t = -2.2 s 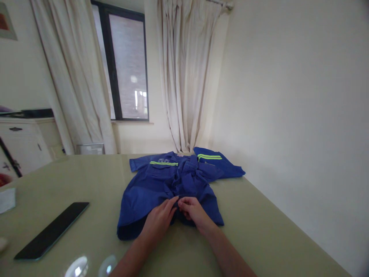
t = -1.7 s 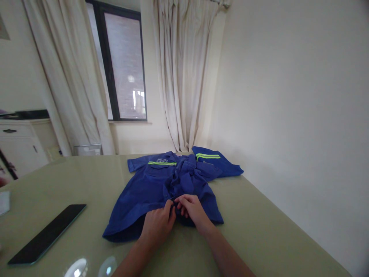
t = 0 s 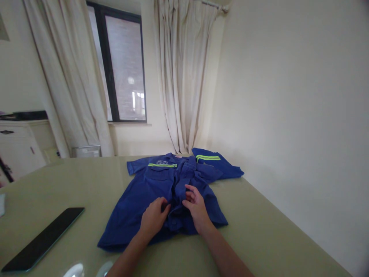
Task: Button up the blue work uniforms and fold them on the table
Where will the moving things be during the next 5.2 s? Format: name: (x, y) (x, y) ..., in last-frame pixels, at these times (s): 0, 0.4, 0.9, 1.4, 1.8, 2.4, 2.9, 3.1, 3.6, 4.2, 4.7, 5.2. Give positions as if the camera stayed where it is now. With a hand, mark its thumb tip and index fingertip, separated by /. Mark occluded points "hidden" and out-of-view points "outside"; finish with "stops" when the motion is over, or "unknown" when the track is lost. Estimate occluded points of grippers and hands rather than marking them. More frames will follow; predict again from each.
left hand: (168, 204)/(167, 208) (177, 211)/(179, 211) (179, 208)/(178, 209) (172, 202)/(174, 205) (174, 204)/(176, 200) (174, 205)/(177, 205) (170, 205)/(175, 201) (167, 204)/(168, 202) (170, 207)/(173, 207) (171, 210)/(174, 213) stops
right hand: (183, 202)/(185, 187) (182, 196)/(182, 189) (182, 194)/(178, 198) (178, 200)/(175, 206) (180, 199)/(174, 196) (183, 198)/(177, 196) (179, 203)/(178, 207) (182, 203)/(182, 208) (184, 203)/(183, 205) (180, 206)/(180, 210) (180, 208)/(179, 210) (176, 206)/(175, 208)

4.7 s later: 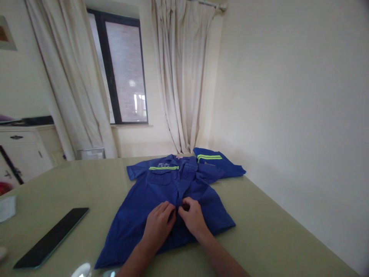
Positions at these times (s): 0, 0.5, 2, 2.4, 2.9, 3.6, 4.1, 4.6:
blue short-sleeved work shirt: (172, 199) (172, 199) (174, 206) (175, 211) (176, 214) stops
left hand: (171, 211)/(175, 213) (171, 210)/(174, 212) (171, 225)/(179, 212) (169, 210)/(171, 211) (176, 206)/(178, 200) (174, 205)/(177, 205) (174, 204)/(177, 204) (175, 202)/(176, 200)
right hand: (181, 208)/(180, 210) (177, 206)/(176, 208) (182, 194)/(184, 198) (188, 196)/(190, 197) (187, 195)/(189, 197) (181, 204)/(178, 204) (180, 202)/(176, 206) (181, 203)/(180, 205)

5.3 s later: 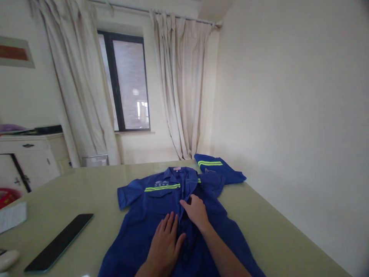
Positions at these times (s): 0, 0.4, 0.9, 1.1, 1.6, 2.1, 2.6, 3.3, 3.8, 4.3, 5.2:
blue short-sleeved work shirt: (179, 227) (178, 231) (178, 234) (177, 234) (178, 233) (177, 233) (174, 238) (179, 240) (177, 237) stops
left hand: (182, 233)/(178, 217) (172, 212)/(173, 210) (172, 209)/(175, 209) (171, 209)/(174, 208) (174, 207)/(172, 205) (170, 208)/(175, 207) (167, 245)/(172, 221) (178, 213)/(180, 211) (174, 209)/(177, 207) stops
right hand: (183, 200)/(186, 204) (178, 206)/(178, 211) (178, 211)/(173, 210) (177, 208)/(172, 212) (177, 209)/(176, 210) (178, 207)/(176, 210) (176, 207)/(174, 204) (188, 202)/(184, 201) (178, 206)/(178, 204) (179, 207)/(177, 207) (178, 206)/(178, 207)

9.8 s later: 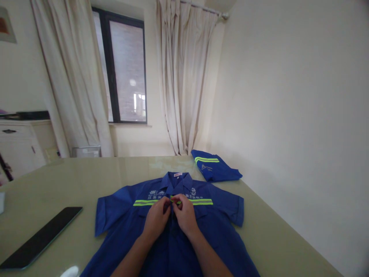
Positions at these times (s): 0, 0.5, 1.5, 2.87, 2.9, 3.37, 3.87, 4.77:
blue short-sleeved work shirt: (171, 231) (171, 232) (172, 230) (170, 223) (170, 223) (171, 226) stops
left hand: (168, 207)/(172, 204) (172, 202)/(173, 206) (167, 205)/(172, 202) (155, 194)/(158, 189) (151, 195)/(153, 189) (114, 201)/(109, 193) (150, 204)/(153, 188) (156, 219)/(160, 203)
right hand: (175, 204)/(171, 200) (175, 207)/(170, 200) (179, 204)/(174, 201) (171, 209)/(174, 197) (171, 207)/(174, 196) (172, 204)/(174, 196) (173, 207)/(174, 197) (219, 190)/(218, 187)

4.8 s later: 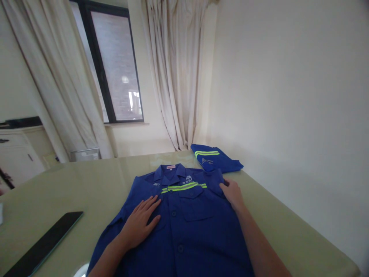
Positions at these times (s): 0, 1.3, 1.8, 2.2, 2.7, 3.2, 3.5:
blue short-sleeved work shirt: (174, 223) (175, 225) (175, 225) (176, 229) (172, 202) (176, 236) (175, 234)
left hand: (159, 216)/(162, 200) (139, 240)/(145, 231) unknown
right hand: (221, 182)/(220, 179) (206, 208)/(200, 202) unknown

